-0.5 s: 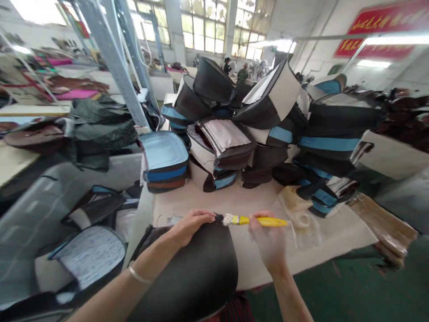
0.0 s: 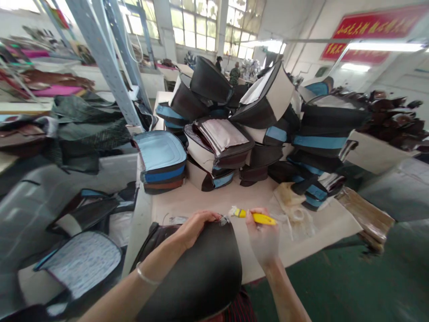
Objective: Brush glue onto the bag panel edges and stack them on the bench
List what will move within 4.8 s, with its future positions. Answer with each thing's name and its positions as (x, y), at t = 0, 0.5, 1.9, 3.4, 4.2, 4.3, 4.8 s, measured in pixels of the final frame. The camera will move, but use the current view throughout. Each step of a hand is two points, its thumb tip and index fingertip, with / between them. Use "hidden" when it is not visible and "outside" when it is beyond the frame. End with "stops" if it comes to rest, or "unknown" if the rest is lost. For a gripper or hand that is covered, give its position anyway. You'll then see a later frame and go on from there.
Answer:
yellow-handled glue brush: (253, 216) (289, 234) (264, 231) (237, 223) (261, 219) (260, 221) (226, 219)
black bag panel with blue stripe and grey lining: (194, 271) (198, 270) (204, 268) (207, 269) (171, 265) (175, 269) (165, 278)
left hand: (216, 218)/(222, 220) (238, 253)/(225, 242) (227, 248)/(218, 240) (177, 252)/(176, 233) (201, 230)/(199, 227) (205, 231)/(202, 230) (201, 222)/(201, 229)
right hand: (248, 212)/(248, 216) (288, 230)/(286, 233) (256, 225)/(255, 231) (233, 219)/(233, 224) (260, 216)/(258, 216) (258, 219)/(257, 218) (224, 212)/(225, 217)

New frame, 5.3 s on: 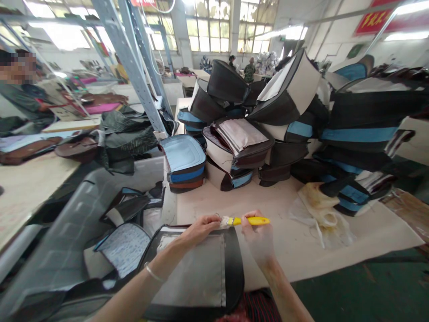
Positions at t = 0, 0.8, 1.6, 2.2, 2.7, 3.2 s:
yellow-handled glue brush: (245, 221) (281, 228) (274, 226) (294, 222) (261, 241) (259, 251)
black bag panel with blue stripe and grey lining: (194, 271) (208, 261) (209, 264) (239, 256) (227, 265) (224, 266)
left hand: (222, 223)/(224, 229) (244, 243)/(237, 239) (243, 255)/(238, 243) (222, 256)/(210, 242) (197, 261)/(193, 248) (190, 259)/(191, 245)
right hand: (242, 215)/(243, 220) (284, 226)/(282, 225) (271, 226)/(270, 230) (292, 220)/(291, 220) (259, 232)/(260, 237) (261, 248)/(259, 252)

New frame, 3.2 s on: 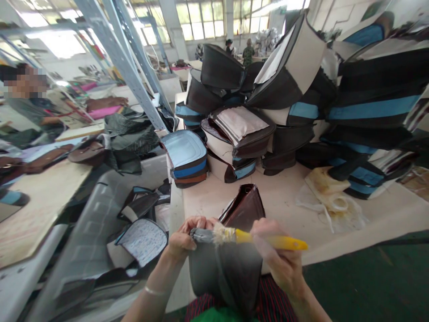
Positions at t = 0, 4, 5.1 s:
yellow-handled glue brush: (259, 239) hidden (373, 203)
black bag panel with blue stripe and grey lining: (227, 255) (183, 142) (183, 142)
black bag panel with blue patterned lining: hidden (100, 244) (164, 235)
left hand: (193, 249)/(194, 236) (62, 256)/(65, 260) unknown

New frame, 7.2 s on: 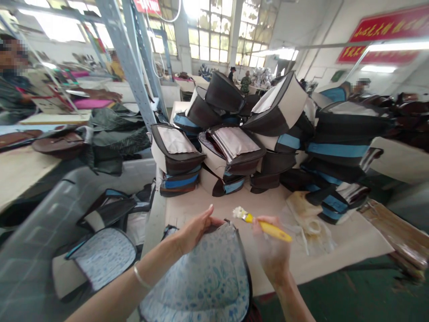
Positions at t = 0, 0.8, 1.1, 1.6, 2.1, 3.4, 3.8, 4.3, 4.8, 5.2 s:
yellow-handled glue brush: (262, 225) (279, 252) (281, 238) (276, 234) (259, 228) (256, 224) (263, 227) (235, 215) (259, 218) (280, 230)
black bag panel with blue patterned lining: (200, 276) (219, 278) (218, 277) (221, 275) (214, 266) (189, 261) (189, 250) (195, 264) (203, 265) (220, 252)
left hand: (214, 204)/(229, 228) (241, 268)/(230, 253) (233, 270)/(225, 250) (232, 267)/(225, 253) (186, 249)/(181, 241) (182, 222)/(185, 225) (212, 205)/(210, 210) (215, 217)/(219, 215) (222, 219)/(225, 218) (213, 284)/(214, 261)
right hand: (256, 223)/(258, 224) (279, 244)/(279, 250) (277, 232)/(278, 240) (273, 230)/(273, 236) (258, 222)/(259, 229) (253, 222)/(253, 223) (261, 227)/(259, 229) (233, 214)/(232, 216) (257, 216)/(255, 215) (282, 226)/(280, 225)

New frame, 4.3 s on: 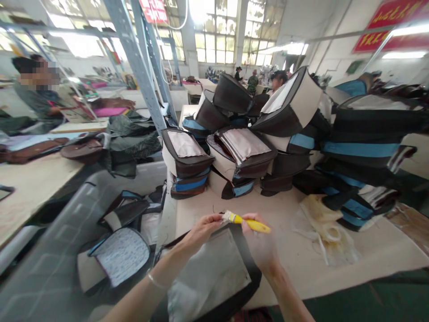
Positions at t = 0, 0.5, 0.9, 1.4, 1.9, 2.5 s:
yellow-handled glue brush: (247, 223) (274, 226) (299, 242) (292, 302) (321, 308) (290, 270)
black bag panel with blue patterned lining: (206, 273) (215, 275) (233, 263) (230, 260) (237, 263) (228, 264)
left hand: (226, 223)/(230, 220) (233, 226)/(236, 225) (227, 299)/(227, 272) (237, 290)/(235, 271) (240, 274)/(237, 258) (213, 271)/(213, 260)
right hand: (245, 222)/(243, 223) (271, 225)/(268, 223) (301, 238)/(298, 236) (282, 294)/(278, 300) (303, 292)/(299, 294) (286, 266)/(282, 270)

